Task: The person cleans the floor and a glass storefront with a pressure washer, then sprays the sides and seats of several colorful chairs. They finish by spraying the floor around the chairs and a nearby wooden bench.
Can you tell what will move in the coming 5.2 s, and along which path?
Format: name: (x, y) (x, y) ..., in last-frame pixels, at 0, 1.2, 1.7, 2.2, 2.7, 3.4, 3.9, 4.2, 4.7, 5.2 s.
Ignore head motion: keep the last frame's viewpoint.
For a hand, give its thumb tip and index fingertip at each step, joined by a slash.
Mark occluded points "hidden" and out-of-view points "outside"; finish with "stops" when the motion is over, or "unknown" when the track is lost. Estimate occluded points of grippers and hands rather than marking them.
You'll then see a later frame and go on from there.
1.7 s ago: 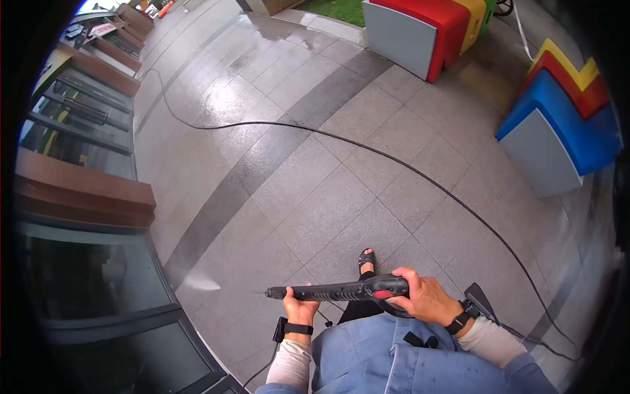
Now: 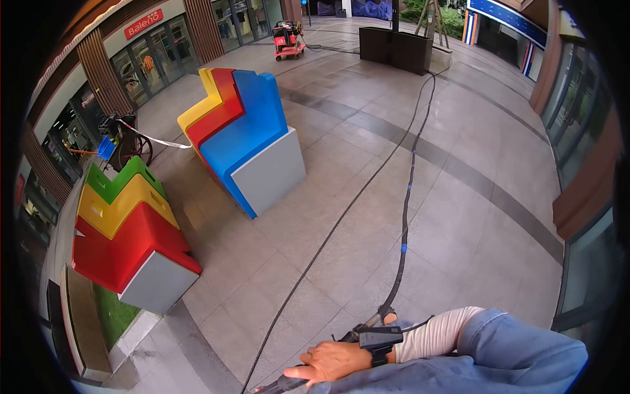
black pressure washer spray gun: (285, 382) outside outside outside hidden outside outside hidden hidden outside
black pressure washer hose: (405, 231) (457, 268) (496, 379) outside hidden (447, 278) stops
left hand: (271, 387)/(270, 385) outside outside outside outside outside outside outside outside (111, 375)/(116, 381)
right hand: (319, 375)/(297, 358) (453, 335)/(456, 336) outside unknown

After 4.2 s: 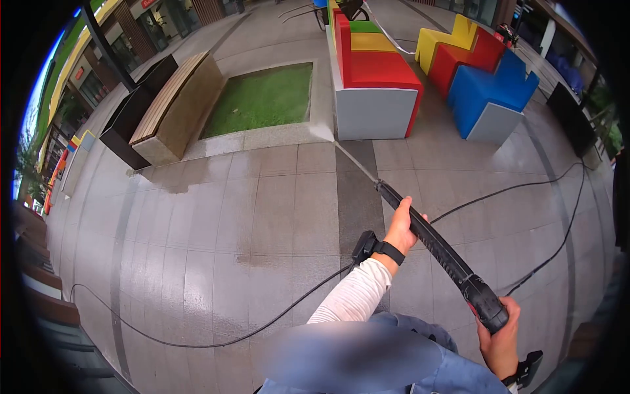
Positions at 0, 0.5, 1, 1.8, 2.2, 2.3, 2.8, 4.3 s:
black pressure washer spray gun: (423, 231) (367, 177) (331, 122) (329, 108) (337, 187) (348, 201) (335, 214) (384, 172)
left hand: (410, 198)/(413, 210) (362, 155)/(368, 169) (336, 115)/(340, 125) (332, 103)/(337, 112) (325, 180)/(332, 190) (335, 186)/(342, 196) (326, 200)/(335, 206) (360, 160)/(366, 164)
right hand: (483, 326)/(505, 303) (413, 252)/(421, 211) (342, 150)/(344, 120) (346, 137)/(349, 111) (409, 220)/(426, 191) (430, 250)/(446, 221) (426, 241)/(438, 218) (487, 209)/(496, 187)

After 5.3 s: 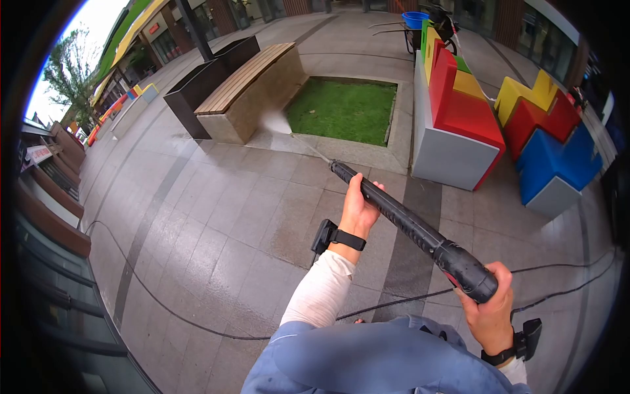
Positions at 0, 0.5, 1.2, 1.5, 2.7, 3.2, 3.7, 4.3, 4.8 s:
black pressure washer spray gun: (389, 207) (407, 217) (424, 258) (441, 311) (350, 312) (452, 333) outside outside outside
left hand: (361, 174)/(369, 182) (374, 182)/(382, 190) (384, 236)/(392, 240) (423, 299)/(428, 300) (328, 302)/(336, 302) (445, 326)/(448, 326) outside outside outside
right hand: (459, 291)/(493, 266) (473, 300)/(505, 278) (497, 302)/(518, 273) (519, 322)/(528, 298) (430, 322)/(437, 299) (531, 334)/(539, 316) outside/(506, 384) outside outside

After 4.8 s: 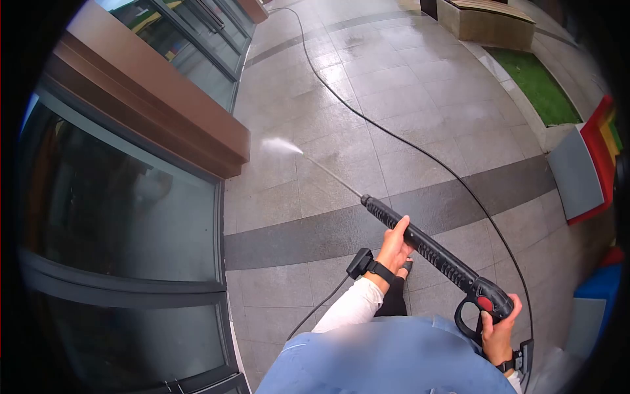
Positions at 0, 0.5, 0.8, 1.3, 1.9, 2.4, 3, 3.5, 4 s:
black pressure washer spray gun: (421, 243) (407, 306) (507, 300) (464, 294) (557, 353) (521, 386) (531, 382) hidden hidden
left hand: (406, 220)/(410, 226) (383, 291)/(392, 292) (507, 280)/(503, 286) (437, 269)/(440, 275) (564, 342)/(557, 344) (524, 373)/(519, 373) (530, 361)/(526, 361) unknown
right hand: (487, 313)/(512, 293) (479, 319)/(497, 292) (508, 380)/(527, 377) (510, 338)/(527, 328) outside unknown

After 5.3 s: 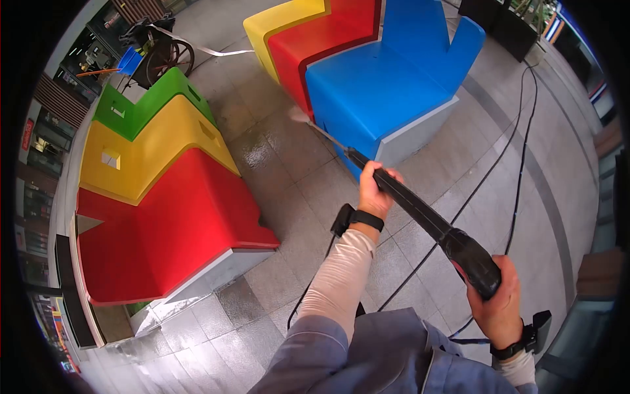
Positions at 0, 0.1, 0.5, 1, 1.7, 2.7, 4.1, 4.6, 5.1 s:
black pressure washer spray gun: (402, 195) (379, 168) (422, 290) outside outside outside outside outside outside
left hand: (383, 164)/(386, 174) (361, 137)/(365, 148) (412, 259)/(413, 264) (445, 373)/(443, 375) outside outside (345, 392)/(343, 389) (337, 388)/(335, 384) (376, 390)/(375, 386)
right hand: (477, 289)/(495, 263) (463, 270)/(478, 243) (503, 387)/(526, 361) unknown

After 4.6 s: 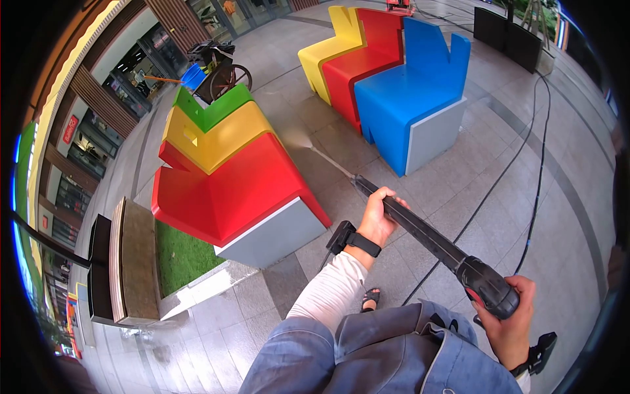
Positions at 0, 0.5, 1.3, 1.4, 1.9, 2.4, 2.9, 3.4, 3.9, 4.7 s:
black pressure washer spray gun: (408, 221) (437, 240) (434, 229) (435, 228) (429, 219) (450, 228) (436, 221) (429, 211) (437, 216) (442, 214)
left hand: (394, 192)/(392, 196) (424, 210)/(422, 214) (419, 195)/(419, 201) (419, 194)/(418, 200) (415, 186)/(412, 190) (442, 197)/(440, 202) (426, 189)/(423, 195) (416, 180)/(414, 185) (425, 183)/(425, 191) (427, 187)/(427, 191)
right hand: (481, 309)/(509, 282) (501, 326)/(528, 303) (501, 330)/(530, 308) (501, 330)/(531, 307) (500, 321)/(529, 300) (506, 332)/(534, 314) (501, 322)/(530, 301) (497, 312)/(527, 291) (504, 320)/(533, 298) (503, 317)/(531, 299)

